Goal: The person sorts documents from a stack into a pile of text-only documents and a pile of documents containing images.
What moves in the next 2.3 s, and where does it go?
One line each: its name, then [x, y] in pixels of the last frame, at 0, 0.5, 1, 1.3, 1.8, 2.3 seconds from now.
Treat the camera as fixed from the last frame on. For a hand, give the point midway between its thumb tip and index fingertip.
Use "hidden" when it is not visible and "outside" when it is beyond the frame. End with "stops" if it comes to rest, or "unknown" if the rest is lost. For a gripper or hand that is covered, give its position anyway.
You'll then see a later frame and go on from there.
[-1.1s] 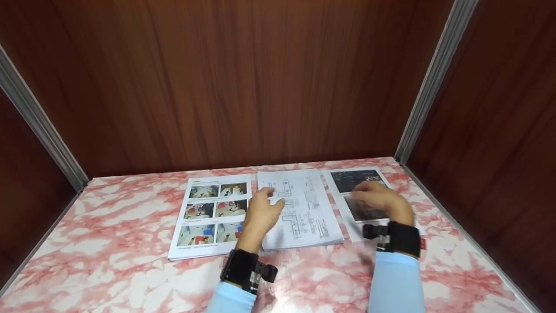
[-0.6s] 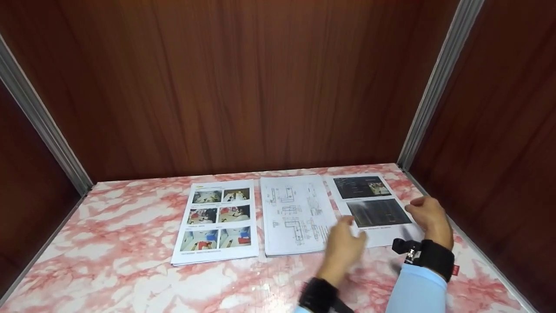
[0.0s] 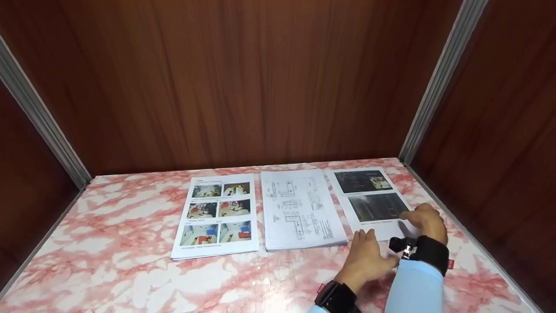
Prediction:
printed sheet with two dark screenshots: [372, 199] [375, 200] [378, 200] [385, 189] [361, 185] [347, 195]
left hand: [389, 240] [384, 243] [380, 231] [364, 212] [349, 203] [325, 203]

